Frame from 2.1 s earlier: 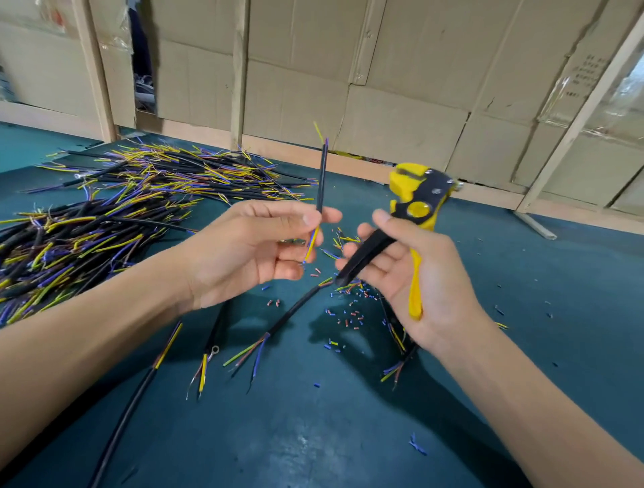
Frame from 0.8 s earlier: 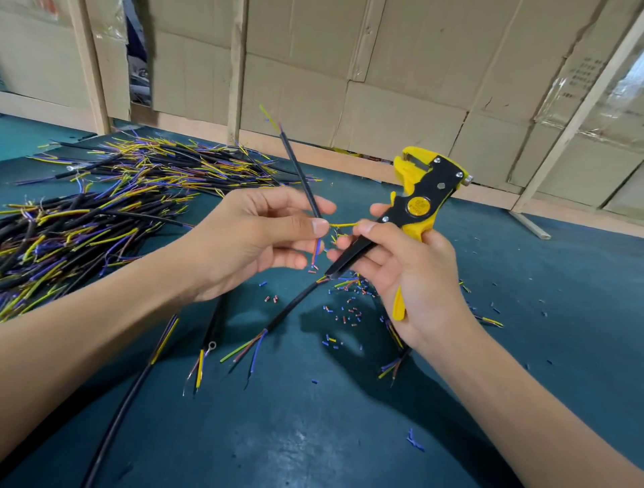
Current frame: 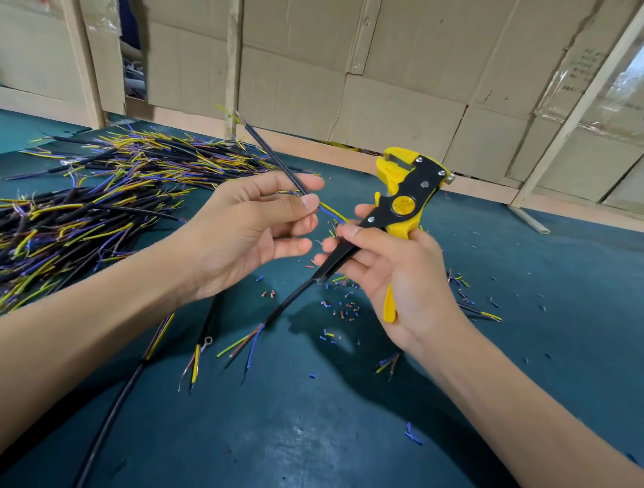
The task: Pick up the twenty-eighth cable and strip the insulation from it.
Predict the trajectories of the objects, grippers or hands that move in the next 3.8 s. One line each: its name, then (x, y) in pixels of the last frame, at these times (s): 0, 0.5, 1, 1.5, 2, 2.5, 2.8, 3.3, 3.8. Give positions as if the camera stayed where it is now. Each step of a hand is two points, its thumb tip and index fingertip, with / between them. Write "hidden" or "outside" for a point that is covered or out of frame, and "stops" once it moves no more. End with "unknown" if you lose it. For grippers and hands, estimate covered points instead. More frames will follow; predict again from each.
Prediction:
yellow and black wire stripper: (401, 207) (399, 203) (366, 222) (348, 233) (353, 240) (352, 241) (355, 242) (368, 237) (361, 235)
short black three-core cable: (280, 163) (262, 200) (222, 180) (212, 179) (211, 183) (211, 177) (211, 177) (207, 172) (206, 176)
left hand: (315, 207)/(327, 188) (326, 214)/(326, 224) (290, 167)/(295, 189) (281, 150)/(289, 168) (289, 162)/(299, 180) (294, 164)/(297, 191) (294, 167)/(296, 194) (297, 171)/(291, 203) (285, 158)/(296, 177)
right hand: (343, 231)/(349, 214) (341, 233)/(347, 211) (319, 260)/(315, 240) (306, 276)/(299, 255) (308, 270)/(303, 262) (305, 275)/(300, 268) (304, 279)/(307, 278) (309, 269)/(339, 302) (309, 265)/(312, 280)

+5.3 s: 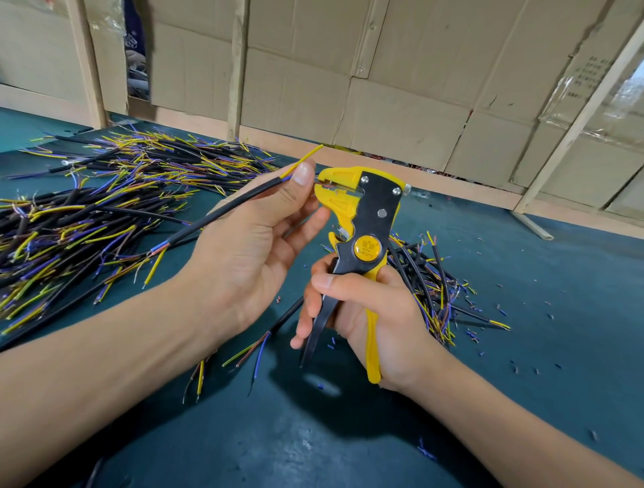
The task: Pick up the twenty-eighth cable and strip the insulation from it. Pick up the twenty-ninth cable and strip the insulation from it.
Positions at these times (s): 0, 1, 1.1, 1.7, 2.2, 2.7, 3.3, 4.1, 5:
yellow and black wire stripper: (366, 250) (402, 221) (438, 206) (434, 200) (450, 194) (466, 188) (461, 210) (453, 205) (415, 208)
short black three-core cable: (226, 208) (208, 187) (212, 178) (246, 199) (231, 182) (374, 216) hidden hidden hidden
short black three-core cable: hidden hidden hidden hidden hidden hidden (266, 230) (274, 210) (307, 189)
left hand: (308, 173)/(313, 170) (291, 167)/(303, 182) (302, 176)/(317, 200) (335, 199)/(346, 215) (318, 189)/(329, 214) (356, 258)/(363, 266) (252, 228)/(239, 229) (262, 209)/(280, 201) (303, 154)/(323, 142)
right hand: (308, 285)/(316, 291) (352, 239)/(336, 247) (386, 215)/(368, 223) (358, 232)/(365, 221) (375, 224)/(384, 216) (405, 209)/(406, 213) (419, 208)/(416, 216) (408, 212)/(401, 218) (354, 249)/(357, 239)

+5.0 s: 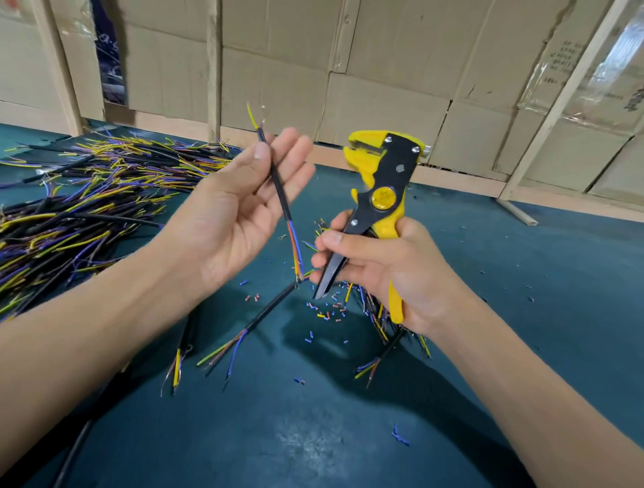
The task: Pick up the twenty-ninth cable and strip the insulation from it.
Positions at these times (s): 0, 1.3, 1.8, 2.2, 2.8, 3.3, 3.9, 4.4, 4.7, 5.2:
yellow and black wire stripper: (382, 199) (422, 187) (429, 184) (438, 182) (420, 187) (387, 201) (372, 210) (370, 216) (370, 222) (368, 222)
short black three-core cable: (278, 186) (317, 214) (336, 216) (336, 209) (331, 203) (296, 158) (303, 160) (304, 156) (305, 158) (300, 163)
left hand: (270, 151)/(290, 138) (296, 236)/(340, 206) (338, 219)/(352, 192) (327, 209)/(347, 191) (319, 204)/(335, 193) (285, 158)/(294, 145) (297, 159)/(292, 135) (297, 155)/(309, 155) (300, 157)/(314, 156) (294, 155)/(307, 163)
right hand: (323, 243)/(328, 233) (354, 205)/(360, 207) (357, 210)/(370, 202) (367, 206)/(377, 196) (350, 211)/(359, 203) (335, 237)/(333, 239) (325, 250)/(322, 252) (330, 256)/(328, 254) (335, 247)/(338, 251) (330, 253)/(333, 257)

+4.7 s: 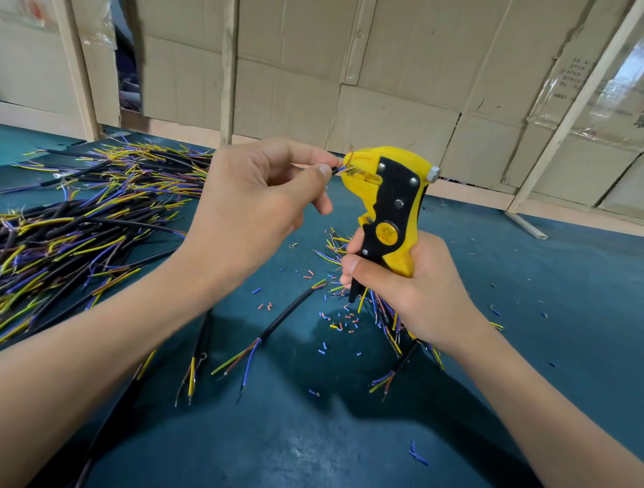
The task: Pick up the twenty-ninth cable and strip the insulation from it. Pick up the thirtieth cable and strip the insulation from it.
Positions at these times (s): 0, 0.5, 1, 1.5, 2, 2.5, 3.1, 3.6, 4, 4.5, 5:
yellow and black wire stripper: (386, 233) (384, 233) (383, 231) (407, 213) (410, 212) (417, 210) (391, 217) (397, 215) (419, 205) (393, 223) (388, 228)
short black three-core cable: (332, 171) (327, 175) (320, 176) (286, 258) stops
short black three-core cable: (281, 318) (281, 318) (281, 318) (281, 318) (281, 318) (302, 253) (306, 199) (343, 185) (336, 167) (271, 134) (262, 119)
left hand: (319, 168)/(334, 167) (314, 166)/(326, 174) (310, 169)/(325, 178) (274, 266)/(288, 250) (324, 290)/(299, 281) (307, 227)/(328, 213) (293, 178)/(306, 136) (347, 221)/(350, 195) (339, 216)/(344, 197) (315, 165)/(310, 149) (315, 163)/(306, 149)
right hand: (350, 257)/(353, 262) (346, 264)/(348, 268) (348, 262)/(350, 267) (367, 242)/(369, 245) (370, 245)/(369, 245) (369, 234)/(371, 237) (342, 265)/(334, 252) (338, 263)/(341, 252) (359, 236)/(359, 231) (342, 261)/(339, 264) (339, 269)/(338, 272)

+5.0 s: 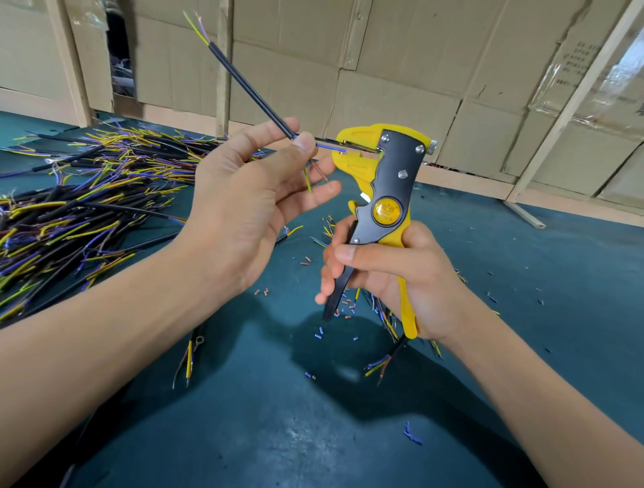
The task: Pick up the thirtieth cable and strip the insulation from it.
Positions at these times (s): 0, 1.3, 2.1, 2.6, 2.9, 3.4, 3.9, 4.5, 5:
yellow and black wire stripper: (385, 211) (392, 213) (412, 196) (381, 217) (376, 221) (380, 222) (394, 207) (421, 194) (431, 186)
short black three-core cable: (256, 96) (250, 89) (240, 90) (235, 107) (234, 115) (237, 109) (240, 102) (256, 105) (278, 114)
left hand: (311, 144)/(303, 130) (313, 145)/(305, 127) (306, 140)/(298, 130) (305, 129)/(295, 129) (308, 141)/(297, 137) (312, 144)/(302, 137) (310, 148)/(304, 145) (321, 153)/(312, 150) (332, 172)/(328, 167)
right hand: (335, 253)/(335, 256) (340, 253)/(348, 264) (356, 231)/(368, 247) (336, 257)/(337, 265) (332, 258)/(333, 264) (338, 263)/(344, 276) (340, 253)/(360, 271) (364, 204)/(353, 216) (364, 207)/(359, 217)

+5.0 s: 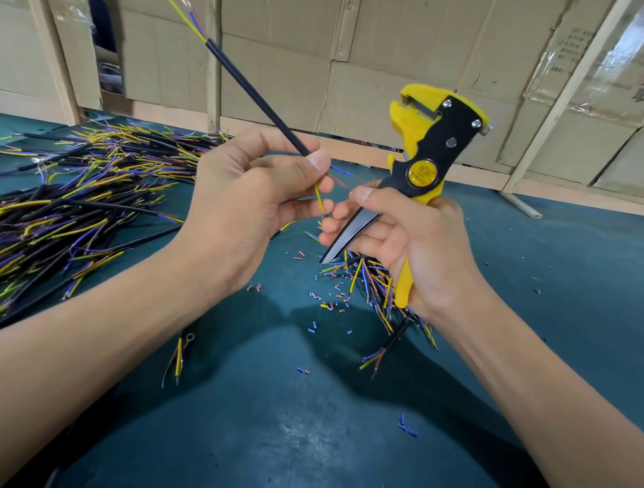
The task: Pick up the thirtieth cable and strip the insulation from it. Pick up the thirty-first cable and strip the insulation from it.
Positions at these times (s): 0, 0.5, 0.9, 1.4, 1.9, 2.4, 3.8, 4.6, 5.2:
yellow and black wire stripper: (422, 175) (419, 184) (379, 204) (391, 187) (336, 239) (361, 208) (426, 171) (385, 202) (385, 206)
short black three-core cable: (262, 103) (263, 182) (280, 234) hidden hidden hidden hidden hidden hidden
short black three-core cable: (181, 337) (181, 337) (181, 337) (181, 337) (181, 337) (211, 139) (276, 172) (244, 125) (239, 124)
left hand: (321, 163)/(316, 158) (267, 181)/(261, 161) (267, 243)/(244, 251) (329, 230)/(300, 275) (218, 243)/(217, 238) (256, 128)/(251, 90) (318, 171)/(319, 170) (279, 145)/(314, 128) (266, 138)/(304, 112)
right hand: (354, 199)/(349, 209) (344, 206)/(342, 219) (322, 239)/(325, 245) (332, 219)/(329, 232) (293, 290)/(304, 303) (321, 223)/(315, 251) (358, 197)/(358, 195) (334, 239)/(330, 247) (336, 243)/(326, 250)

